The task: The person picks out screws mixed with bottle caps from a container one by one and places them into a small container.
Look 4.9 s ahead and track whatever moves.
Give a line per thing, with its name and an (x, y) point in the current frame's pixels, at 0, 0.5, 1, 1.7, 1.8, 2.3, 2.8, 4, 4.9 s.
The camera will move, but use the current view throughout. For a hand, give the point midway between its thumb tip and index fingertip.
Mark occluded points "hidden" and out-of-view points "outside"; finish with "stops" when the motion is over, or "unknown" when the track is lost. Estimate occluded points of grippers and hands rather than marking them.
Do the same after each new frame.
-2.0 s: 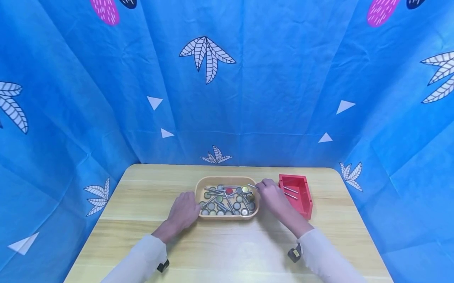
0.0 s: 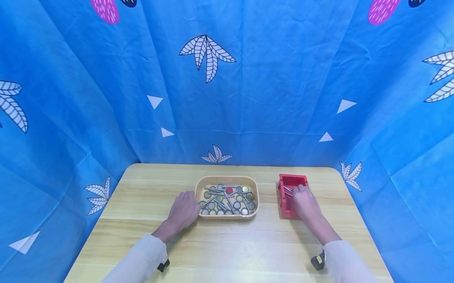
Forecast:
silver screw: (289, 191) (288, 197) hidden hidden hidden hidden (290, 201) stops
right hand: (294, 193) (291, 199) (287, 202) (289, 192) (287, 191) (269, 187) (246, 190) (230, 201) (228, 204)

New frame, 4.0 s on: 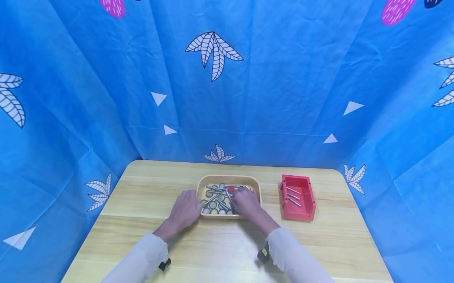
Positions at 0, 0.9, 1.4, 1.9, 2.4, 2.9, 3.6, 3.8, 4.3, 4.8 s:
silver screw: (231, 200) (229, 195) (229, 193) (230, 193) (235, 191) (244, 191) (265, 188) (271, 188) (283, 189) (288, 187)
right hand: (232, 201) (231, 204) (231, 203) (234, 199) (238, 194) (247, 193) (267, 192) (273, 193) (285, 192) (292, 192)

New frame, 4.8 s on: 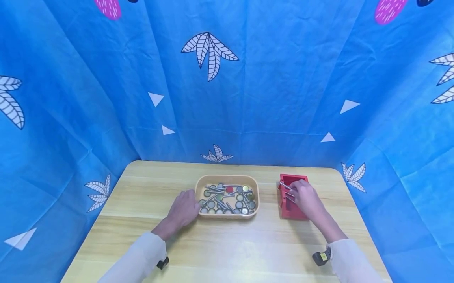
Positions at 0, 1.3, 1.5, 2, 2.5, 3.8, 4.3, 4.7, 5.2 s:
silver screw: (286, 186) (289, 193) (289, 193) (288, 195) hidden (292, 199) stops
left hand: (193, 201) (193, 202) (193, 201) (193, 201) (193, 201) (193, 193) stops
right hand: (289, 191) (292, 197) (292, 199) (288, 203) (292, 192) (249, 185) (237, 193) (232, 196) (233, 198)

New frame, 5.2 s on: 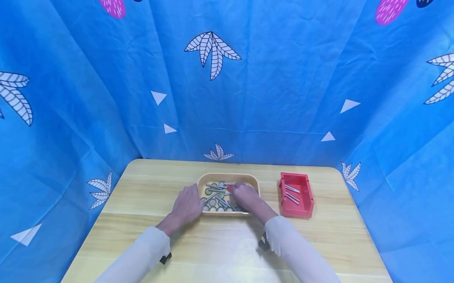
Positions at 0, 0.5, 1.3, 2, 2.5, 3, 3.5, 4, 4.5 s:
silver screw: hidden hidden (229, 191) (237, 190) (244, 189) (255, 187) (266, 186) (278, 188) (287, 189)
right hand: (234, 196) (228, 194) (233, 195) (241, 191) (251, 188) (261, 189) (272, 191) (283, 193) (293, 194)

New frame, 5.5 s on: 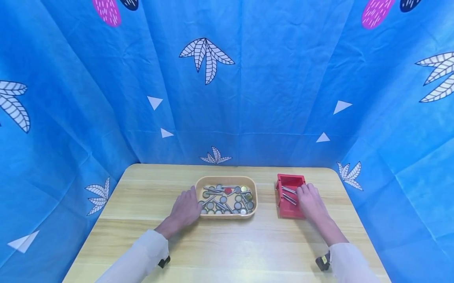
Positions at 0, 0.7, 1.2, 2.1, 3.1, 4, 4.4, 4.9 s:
right hand: (296, 197) (294, 195) (294, 199) (282, 188) (242, 188) (231, 195) stops

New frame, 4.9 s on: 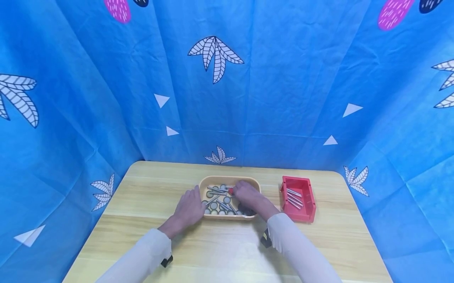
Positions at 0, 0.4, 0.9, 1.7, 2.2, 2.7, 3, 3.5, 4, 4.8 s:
silver screw: (234, 198) (237, 199) (242, 198) (249, 199) (255, 200) (264, 201) (273, 199) (286, 197) (293, 195) (294, 196)
right hand: (235, 197) (237, 199) (242, 199) (251, 200) (256, 203) (266, 204) (274, 204) (286, 200) (293, 198) (296, 199)

